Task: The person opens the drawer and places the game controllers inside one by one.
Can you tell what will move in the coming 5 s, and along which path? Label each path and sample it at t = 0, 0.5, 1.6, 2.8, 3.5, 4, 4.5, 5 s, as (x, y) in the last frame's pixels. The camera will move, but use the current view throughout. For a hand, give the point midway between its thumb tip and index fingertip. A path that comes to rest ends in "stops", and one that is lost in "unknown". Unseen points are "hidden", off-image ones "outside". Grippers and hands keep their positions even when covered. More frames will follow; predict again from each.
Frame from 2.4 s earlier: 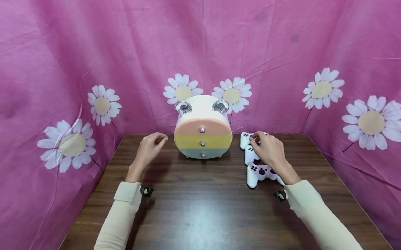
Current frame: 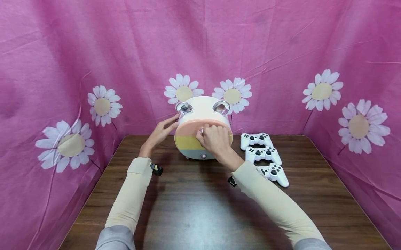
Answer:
peach drawer with silver knob: (203, 128) (203, 131) (204, 144) (204, 153) stops
right hand: (208, 133) (208, 137) (210, 153) (210, 165) (207, 166) (224, 158) (247, 146) (259, 151)

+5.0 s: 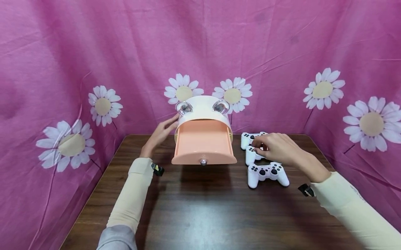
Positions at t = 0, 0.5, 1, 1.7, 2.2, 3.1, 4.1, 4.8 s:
white game controller: (268, 172) (268, 172) (268, 172) (269, 174) (268, 174) (269, 168) (267, 150) (264, 136)
right hand: (259, 150) (266, 159) (267, 173) (269, 177) (269, 175) (269, 168) (270, 149) (266, 135)

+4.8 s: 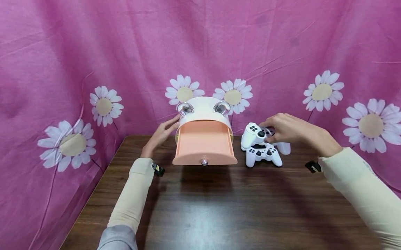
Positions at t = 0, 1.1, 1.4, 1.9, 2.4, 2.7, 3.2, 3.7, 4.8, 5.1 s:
white game controller: (265, 136) (241, 128) (233, 129) (223, 129) (214, 132) (211, 134) (208, 133) stops
right hand: (267, 135) (244, 131) (237, 130) (225, 131) (215, 134) (211, 136) (209, 134) (206, 134) (212, 128) (216, 131)

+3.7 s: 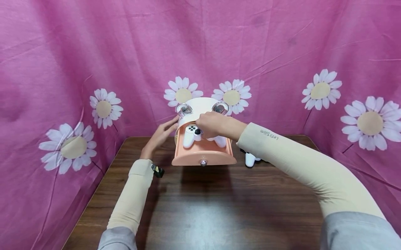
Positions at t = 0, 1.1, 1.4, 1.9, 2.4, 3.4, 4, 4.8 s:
peach drawer with silver knob: (204, 155) (204, 155) (204, 155) (204, 155) (204, 155) (203, 155) (203, 150) (203, 140)
right hand: (205, 134) (211, 128) (215, 130) (221, 150) (214, 167) (208, 167) (210, 159) (209, 147)

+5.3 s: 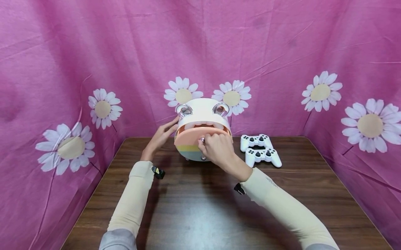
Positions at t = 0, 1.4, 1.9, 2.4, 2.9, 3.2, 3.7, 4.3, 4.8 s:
yellow drawer with silver knob: (201, 148) (201, 148) (201, 148) (202, 145) (202, 145) (202, 145) (203, 148) (203, 155) (203, 160)
right hand: (209, 143) (208, 137) (210, 146) (207, 150) (208, 150) (208, 150) (209, 154) (209, 164) (209, 170)

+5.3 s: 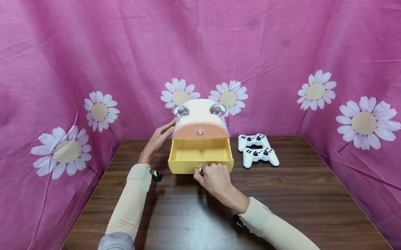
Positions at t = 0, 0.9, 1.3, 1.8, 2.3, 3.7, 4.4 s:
right hand: (206, 175) (208, 184) (208, 186) (207, 186) (217, 177) (261, 144) (261, 151)

